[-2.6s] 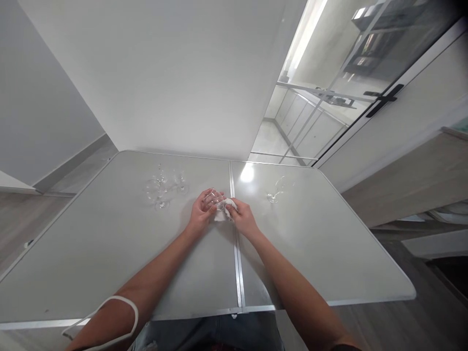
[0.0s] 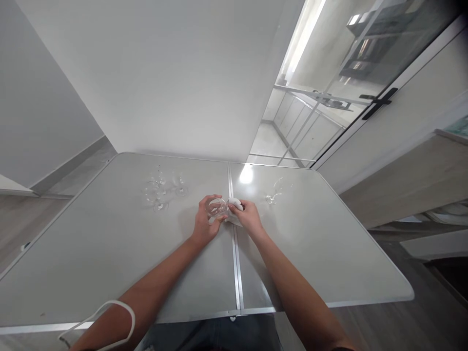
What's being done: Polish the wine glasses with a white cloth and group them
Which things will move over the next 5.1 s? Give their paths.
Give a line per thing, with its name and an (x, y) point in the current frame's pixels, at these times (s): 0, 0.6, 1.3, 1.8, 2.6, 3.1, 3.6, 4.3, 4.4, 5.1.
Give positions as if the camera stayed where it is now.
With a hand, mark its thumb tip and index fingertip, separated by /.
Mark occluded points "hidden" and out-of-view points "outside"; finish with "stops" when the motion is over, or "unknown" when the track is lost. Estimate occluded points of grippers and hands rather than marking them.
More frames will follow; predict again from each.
white cloth: (233, 209) (231, 201) (222, 202) (227, 213) (232, 210) (312, 200) (290, 207) (295, 215) (298, 221) (258, 207)
clear wine glass: (219, 208) (220, 211) (214, 204) (224, 211) (226, 207) (328, 193) (299, 190) stops
left hand: (227, 217)/(215, 198) (227, 220)/(218, 201) (220, 207)/(211, 191) (221, 212)/(220, 194) (229, 222)/(220, 195) (218, 210)/(221, 207) (219, 210)/(224, 212) (201, 216)/(193, 208) (173, 212)/(156, 208) (168, 201)/(158, 198)
right hand: (229, 205)/(231, 209) (230, 203)/(228, 199) (219, 211)/(219, 195) (227, 212)/(225, 211) (231, 210)/(228, 209) (313, 190)/(309, 194) (292, 196)/(293, 198) (290, 203)/(300, 209) (288, 210)/(301, 214) (261, 197)/(258, 190)

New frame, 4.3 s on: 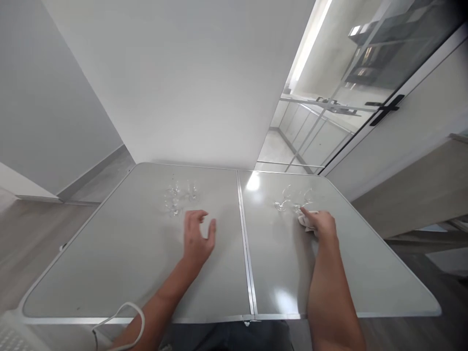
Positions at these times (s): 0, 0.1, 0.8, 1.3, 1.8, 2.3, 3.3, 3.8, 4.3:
white cloth: (306, 221) (310, 227) (269, 213) (250, 204) (243, 207) (247, 221) (244, 218) (245, 216) (247, 214)
clear wine glass: (172, 203) (172, 203) (172, 202) (231, 209) (234, 210) (241, 224) (238, 222) (240, 222) (243, 217)
left hand: (216, 221)/(209, 213) (190, 216)/(176, 212) (184, 207)/(175, 204) (221, 211)/(224, 202) (224, 214)/(227, 205) (244, 235)/(243, 225) (234, 227)/(236, 229) (236, 229)/(238, 230) (241, 230)/(239, 210)
right hand: (300, 209)/(311, 215) (298, 217)/(312, 220) (271, 203)/(268, 197) (255, 202)/(259, 195) (246, 206)/(248, 206) (251, 216)/(242, 202) (251, 210)/(242, 199) (251, 208)/(242, 201) (254, 210)/(248, 203)

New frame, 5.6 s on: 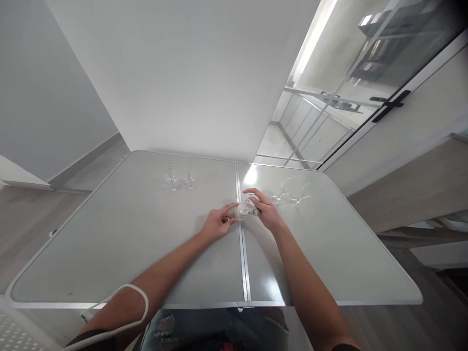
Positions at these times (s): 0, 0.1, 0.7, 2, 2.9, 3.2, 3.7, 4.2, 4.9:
white cloth: (246, 207) (248, 207) (250, 206) (241, 203) (246, 208) (231, 213) (246, 218) (234, 201) (228, 213)
clear wine glass: (242, 210) (243, 211) (244, 210) (239, 208) (241, 212) (232, 201) (242, 217) (233, 205) (228, 201)
left hand: (237, 221)/(237, 206) (237, 220)/(239, 209) (239, 221)/(236, 209) (236, 218)/(221, 215) (236, 220)/(220, 225) (227, 212)/(216, 216) (232, 226)/(231, 232) (226, 220)/(219, 221) (234, 212)/(226, 206)
right hand: (251, 197)/(244, 193) (253, 199)/(246, 194) (254, 198)/(249, 189) (253, 193)/(243, 196) (249, 195)/(241, 201) (243, 203)/(244, 188) (241, 203)/(240, 212) (232, 209)/(223, 203) (239, 198)/(232, 195)

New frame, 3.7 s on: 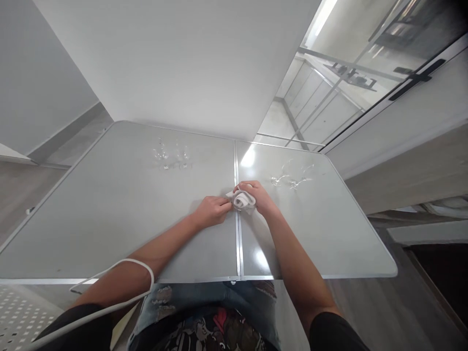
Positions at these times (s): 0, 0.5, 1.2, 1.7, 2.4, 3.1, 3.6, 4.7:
white cloth: (242, 200) (230, 182) (223, 194) (222, 193) (223, 202) (224, 209) (228, 202) (233, 186)
clear wine glass: (238, 199) (229, 187) (223, 182) (222, 182) (220, 186) (221, 186) (215, 184) (221, 182)
left hand: (227, 207)/(226, 213) (221, 201)/(213, 203) (229, 193)/(221, 187) (212, 182)/(220, 173) (213, 178)/(218, 177) (216, 184)/(222, 178) (206, 177)/(218, 175) (216, 184)/(214, 169)
right hand: (238, 184)/(236, 193) (227, 191)/(218, 184) (235, 179)/(228, 176) (221, 192)/(221, 181) (221, 192)/(219, 196) (219, 198)/(215, 191) (224, 189)/(222, 198) (232, 185)/(234, 182)

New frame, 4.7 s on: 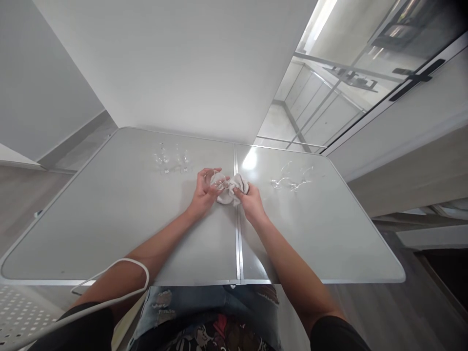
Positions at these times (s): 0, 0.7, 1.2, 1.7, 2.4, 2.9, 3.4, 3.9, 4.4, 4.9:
white cloth: (233, 188) (240, 188) (237, 188) (237, 189) (239, 188) (236, 185) (222, 196) (230, 191) (237, 198) (233, 198)
clear wine glass: (221, 184) (224, 189) (222, 188) (221, 186) (223, 188) (219, 185) (220, 191) (212, 181) (211, 181) (219, 187)
left hand: (215, 186)/(213, 171) (227, 198)/(222, 180) (224, 195)/(219, 177) (224, 195)/(219, 177) (225, 198)/(219, 178) (222, 192)/(214, 174) (225, 193)/(224, 178) (215, 185)/(211, 170) (213, 185)/(208, 169) (224, 196)/(218, 176)
right hand: (232, 187)/(234, 185) (236, 188)/(238, 182) (235, 186)/(235, 181) (235, 187)/(234, 183) (236, 186)/(237, 183) (234, 186)/(235, 183) (222, 203)/(216, 181) (230, 198)/(225, 180) (239, 191)/(232, 188) (228, 195)/(226, 191)

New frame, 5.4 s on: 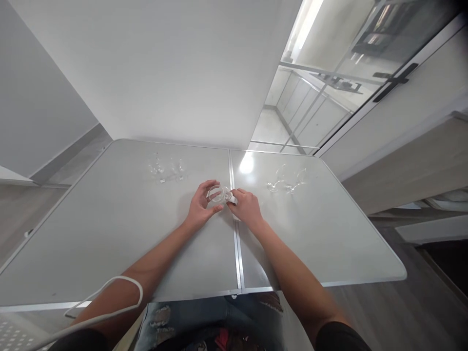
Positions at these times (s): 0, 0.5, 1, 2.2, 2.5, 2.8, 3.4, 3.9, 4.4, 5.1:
white cloth: (231, 200) (251, 194) (256, 190) (230, 205) (228, 205) (226, 205) (229, 191) (239, 180) (232, 190) (230, 198)
clear wine glass: (219, 196) (253, 175) (262, 173) stops
clear wine glass: (157, 170) (157, 170) (157, 170) (157, 170) (157, 170) (157, 170) (146, 174) (215, 192) (216, 196) (223, 200)
left hand: (223, 208)/(215, 182) (215, 195)/(213, 187) (215, 193)/(215, 192) (121, 177)/(120, 173) (147, 171)/(125, 169) (160, 174)/(135, 167) (157, 170)/(139, 164) (211, 200)/(209, 185) (216, 204)/(214, 189) (219, 208)/(218, 192)
right hand: (230, 201)/(230, 201) (250, 184)/(251, 191) (257, 181)/(257, 188) (226, 194)/(222, 193) (228, 191)/(224, 189) (233, 187)/(229, 200) (246, 179)/(233, 185) (263, 177)/(248, 178) (228, 205)/(232, 178) (234, 196)/(231, 179)

